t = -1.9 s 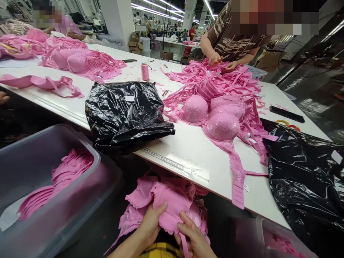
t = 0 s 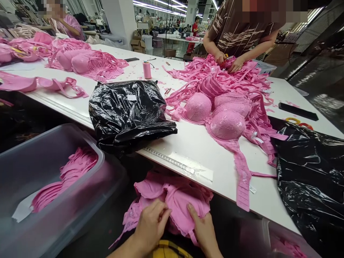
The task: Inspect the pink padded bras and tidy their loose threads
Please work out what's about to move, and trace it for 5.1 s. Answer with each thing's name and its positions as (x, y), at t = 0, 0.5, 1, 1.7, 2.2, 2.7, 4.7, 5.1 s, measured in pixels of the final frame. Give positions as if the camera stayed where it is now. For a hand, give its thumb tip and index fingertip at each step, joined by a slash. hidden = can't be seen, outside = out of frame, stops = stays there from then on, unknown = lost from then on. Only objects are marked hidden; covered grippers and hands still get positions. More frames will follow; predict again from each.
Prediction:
pink padded lace bra: (173, 199) (169, 201) (170, 205) (166, 206) (166, 205) (163, 204) stops
left hand: (170, 209)/(171, 211) (171, 213)/(177, 214) (168, 208)/(166, 212) (169, 207)/(167, 202) (174, 207)/(166, 194) (169, 200)/(163, 195) (171, 204)/(168, 199) (167, 203)/(163, 198)
right hand: (187, 205)/(190, 204) (183, 209)/(186, 206) (184, 210)/(184, 205) (181, 211)/(181, 208) (181, 220)/(185, 212) (184, 216)/(184, 218) (189, 201)/(187, 206) (188, 211)/(186, 215)

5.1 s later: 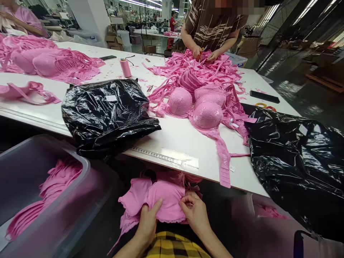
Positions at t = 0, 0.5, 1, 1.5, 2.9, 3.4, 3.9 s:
pink padded lace bra: (157, 199) (156, 199) (157, 201) (157, 199) (165, 192) (170, 180) (170, 177)
left hand: (161, 198)/(157, 194) (162, 195)/(158, 188) (164, 204)/(157, 196) (162, 199)/(159, 191) (136, 202)/(140, 207) (150, 196)/(151, 197) (156, 179)/(155, 181)
right hand: (181, 201)/(180, 205) (182, 204)/(181, 208) (181, 199)/(183, 207) (185, 200)/(187, 207) (203, 193)/(200, 187) (216, 201)/(215, 198) (195, 178)/(194, 174)

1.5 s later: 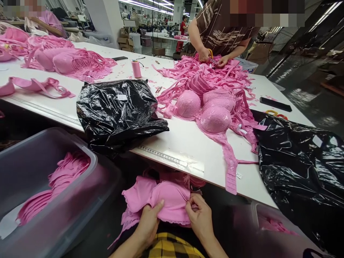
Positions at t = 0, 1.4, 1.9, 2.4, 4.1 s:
pink padded lace bra: (160, 199) (169, 192) (174, 181) (174, 178) hidden
left hand: (165, 199)/(162, 191) (139, 199)/(143, 205) (154, 195)/(155, 196) (160, 179)/(159, 180) unknown
right hand: (188, 202)/(190, 209) (207, 197)/(203, 191) (219, 207)/(218, 204) (199, 182)/(198, 177) unknown

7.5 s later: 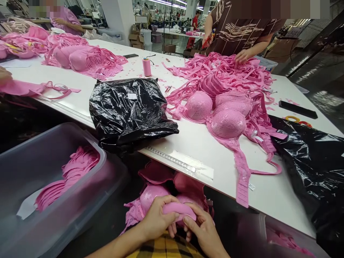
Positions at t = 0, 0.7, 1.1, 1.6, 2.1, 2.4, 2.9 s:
pink oval foam pad: (179, 211) (181, 218) (179, 215) (176, 212) (174, 216) (171, 216) (170, 217)
left hand: (182, 215)/(181, 207) (178, 221)/(186, 219) (168, 225)/(182, 215) (166, 214)/(175, 209) (167, 214)/(174, 213) (169, 215)/(174, 212) (164, 217)/(161, 220)
right hand: (183, 215)/(178, 206) (184, 214)/(183, 212) (182, 213)/(183, 210) (173, 216)/(173, 207) (171, 220)/(169, 211) (172, 218)/(171, 218) (176, 222)/(174, 223)

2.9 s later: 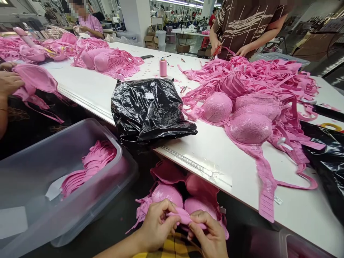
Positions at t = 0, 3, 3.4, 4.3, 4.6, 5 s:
pink padded lace bra: (184, 178) (169, 174) (174, 174) (181, 176) stops
left hand: (178, 216)/(175, 219) (156, 176)/(161, 180) (164, 176)/(168, 178) (167, 179)/(169, 182) (168, 180)/(171, 183) (168, 182)/(169, 186)
right hand: (190, 223)/(189, 224) (165, 176)/(162, 178) (171, 176)/(168, 178) (173, 181)/(172, 179) (177, 180)/(175, 178) (177, 178)/(173, 180)

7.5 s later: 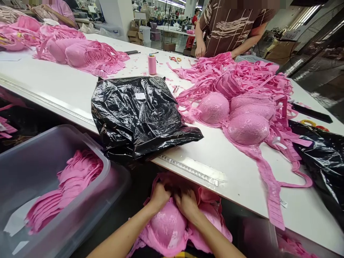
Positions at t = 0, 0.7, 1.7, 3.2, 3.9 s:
pink padded lace bra: (179, 186) (177, 185) (179, 188) (179, 198) (181, 197)
left hand: (170, 190)/(174, 189) (170, 191)/(172, 192) (178, 191)/(174, 190) (175, 205)/(174, 186) (175, 212)/(177, 188)
right hand: (177, 192)/(174, 187) (177, 190)/(173, 191) (181, 194)/(178, 192) (181, 206)/(175, 199) (186, 209)/(182, 211)

